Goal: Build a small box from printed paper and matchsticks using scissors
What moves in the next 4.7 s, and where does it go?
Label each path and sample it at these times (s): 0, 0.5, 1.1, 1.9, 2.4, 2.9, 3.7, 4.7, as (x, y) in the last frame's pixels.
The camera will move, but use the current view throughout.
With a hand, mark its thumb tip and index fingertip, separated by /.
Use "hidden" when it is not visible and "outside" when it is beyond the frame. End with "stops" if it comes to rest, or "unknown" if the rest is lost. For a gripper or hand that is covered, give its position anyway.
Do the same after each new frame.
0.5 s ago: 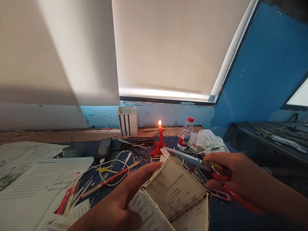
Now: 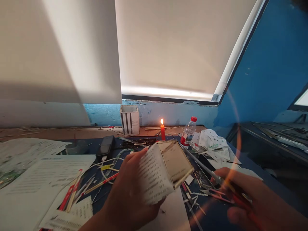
printed paper box with matchstick frame: (165, 172) (151, 159) (148, 158) (143, 160) (139, 162) (131, 154) (120, 143) (118, 144)
scissors with red and yellow handles: (221, 184) (198, 192) (190, 186) (177, 150) (167, 165) (168, 158) (167, 154) (157, 166)
left hand: (157, 189)/(149, 153) (154, 172)/(134, 146) (150, 171)/(132, 145) unknown
right hand: (227, 217)/(215, 182) (194, 219)/(194, 189) (188, 201)/(191, 190) (172, 153)/(168, 147) (162, 181)/(158, 153) (172, 171)/(156, 154) (163, 166)/(159, 153) (157, 182)/(153, 164)

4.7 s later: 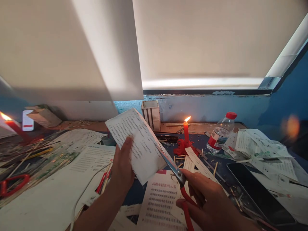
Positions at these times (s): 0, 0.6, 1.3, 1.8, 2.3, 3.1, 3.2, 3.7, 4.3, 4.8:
printed paper box with matchstick frame: (136, 145) (135, 144) (137, 145) (140, 147) (141, 149) (151, 155) (152, 156) (162, 162) (160, 161) (164, 163)
scissors with red and yellow handles: (181, 178) (187, 174) (185, 176) (183, 178) (185, 179) (187, 178) (188, 178) (190, 178) (191, 181) (193, 183)
left hand: (129, 137)/(130, 132) (127, 135)/(129, 132) (129, 136)/(128, 133) (133, 139)/(131, 133) (134, 140)/(132, 134) (144, 146)/(139, 139) (146, 147)/(141, 139) (157, 154)/(150, 148) (154, 151)/(147, 145) (162, 155)/(151, 151)
right hand: (181, 201)/(176, 173) (183, 195)/(179, 168) (180, 192)/(179, 172) (177, 197)/(176, 170) (177, 197)/(177, 176) (179, 195)/(183, 186) (179, 194)/(184, 186) (180, 191)/(192, 193) (182, 195)/(188, 189) (183, 192)/(193, 191)

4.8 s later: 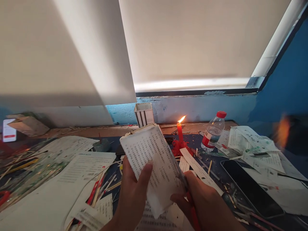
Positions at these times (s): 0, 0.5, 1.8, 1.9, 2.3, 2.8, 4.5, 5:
printed paper box with matchstick frame: (153, 168) (151, 167) (143, 161) (142, 161) (146, 159) (144, 162) (160, 154) (151, 151)
scissors with red and yellow handles: (186, 185) (185, 184) (192, 200) (192, 200) (192, 200) (192, 200) (192, 200) (193, 197)
long strip of printed paper: (199, 170) (199, 170) (199, 170) (199, 170) (192, 167) (187, 170) (189, 182) (189, 182)
left hand: (150, 160)/(141, 156) (148, 153)/(138, 147) unknown
right hand: (174, 196)/(184, 194) (174, 199)/(184, 194) (205, 196)/(194, 179) (200, 171)/(195, 163) (199, 171)/(194, 165) (191, 174)/(184, 170) (208, 210)/(205, 194) (219, 222)/(208, 202)

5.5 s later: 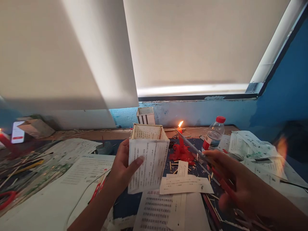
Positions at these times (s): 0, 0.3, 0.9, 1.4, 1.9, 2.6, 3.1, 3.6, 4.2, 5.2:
printed paper box with matchstick frame: (148, 158) (152, 160) (155, 161) (154, 162) (154, 162) (155, 162) (157, 162) (158, 163) (157, 161) (158, 164)
scissors with red and yellow handles: (205, 160) (203, 164) (203, 163) (203, 166) (205, 167) (204, 167) (203, 167) (204, 169) (202, 166) (210, 166)
left hand: (144, 153)/(136, 141) (149, 156)/(140, 141) (153, 161)/(143, 142) (152, 164)/(142, 142) (153, 165)/(143, 142) (154, 165)/(143, 142) (153, 166)/(144, 143) (151, 167)/(144, 143) (154, 167)/(144, 144) (152, 164)/(146, 144)
right hand: (212, 197)/(203, 156) (206, 183)/(198, 157) (207, 181)/(202, 155) (208, 182)/(202, 157) (209, 184)/(203, 154) (209, 184)/(203, 154) (209, 184)/(201, 157) (211, 182)/(203, 163) (207, 183)/(201, 159) (213, 184)/(207, 160)

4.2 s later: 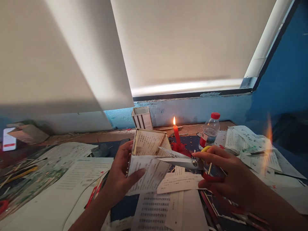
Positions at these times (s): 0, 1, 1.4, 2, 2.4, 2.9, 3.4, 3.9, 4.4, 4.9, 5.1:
printed paper box with matchstick frame: (149, 162) (150, 164) (153, 163) (153, 165) (154, 165) (153, 165) (152, 165) (135, 149) (133, 151) (133, 150) (131, 149)
scissors with red and yellow handles: (197, 164) (205, 163) (197, 169) (198, 172) (194, 174) (194, 175) (193, 176) (192, 173) (181, 179) (184, 183) (182, 181)
left hand: (145, 167)/(136, 144) (143, 165)/(138, 144) (146, 170)/(137, 145) (146, 171)/(138, 145) (148, 175)/(139, 147) (147, 176)/(138, 148) (151, 177)/(138, 148) (139, 163)/(111, 144) (139, 163)/(111, 142) (137, 162)/(110, 144) (135, 161)/(106, 143)
right hand: (200, 180)/(193, 157) (205, 182)/(199, 158) (201, 182)/(194, 164) (202, 186)/(194, 166) (198, 186)/(192, 166) (195, 192)/(191, 169) (196, 187)/(193, 170) (188, 193)/(189, 167) (176, 196)/(181, 174) (176, 202)/(181, 184) (177, 198)/(181, 178)

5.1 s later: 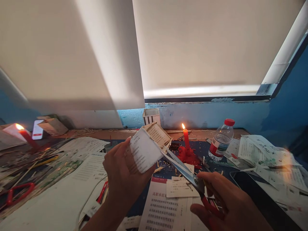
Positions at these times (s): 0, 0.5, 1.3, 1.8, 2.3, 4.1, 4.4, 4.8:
printed paper box with matchstick frame: (148, 148) (154, 152) (155, 154) (157, 156) (162, 159) (166, 164) (166, 164) (163, 162)
scissors with red and yellow handles: (198, 185) (196, 185) (196, 186) (196, 185) (194, 182) (221, 163) (221, 167) (211, 173)
left hand: (151, 160)/(128, 140) (156, 163)/(137, 145) (155, 166)/(139, 145) (158, 165)/(143, 147) (162, 169)/(149, 151) (161, 177)/(144, 146) (158, 176)/(145, 144) (159, 171)/(148, 143)
right hand: (193, 202)/(197, 182) (190, 202)/(197, 189) (187, 198)/(197, 193) (185, 207)/(192, 187) (186, 198)/(193, 186) (210, 172)/(215, 177) (210, 180)/(212, 168) (207, 184)/(209, 165)

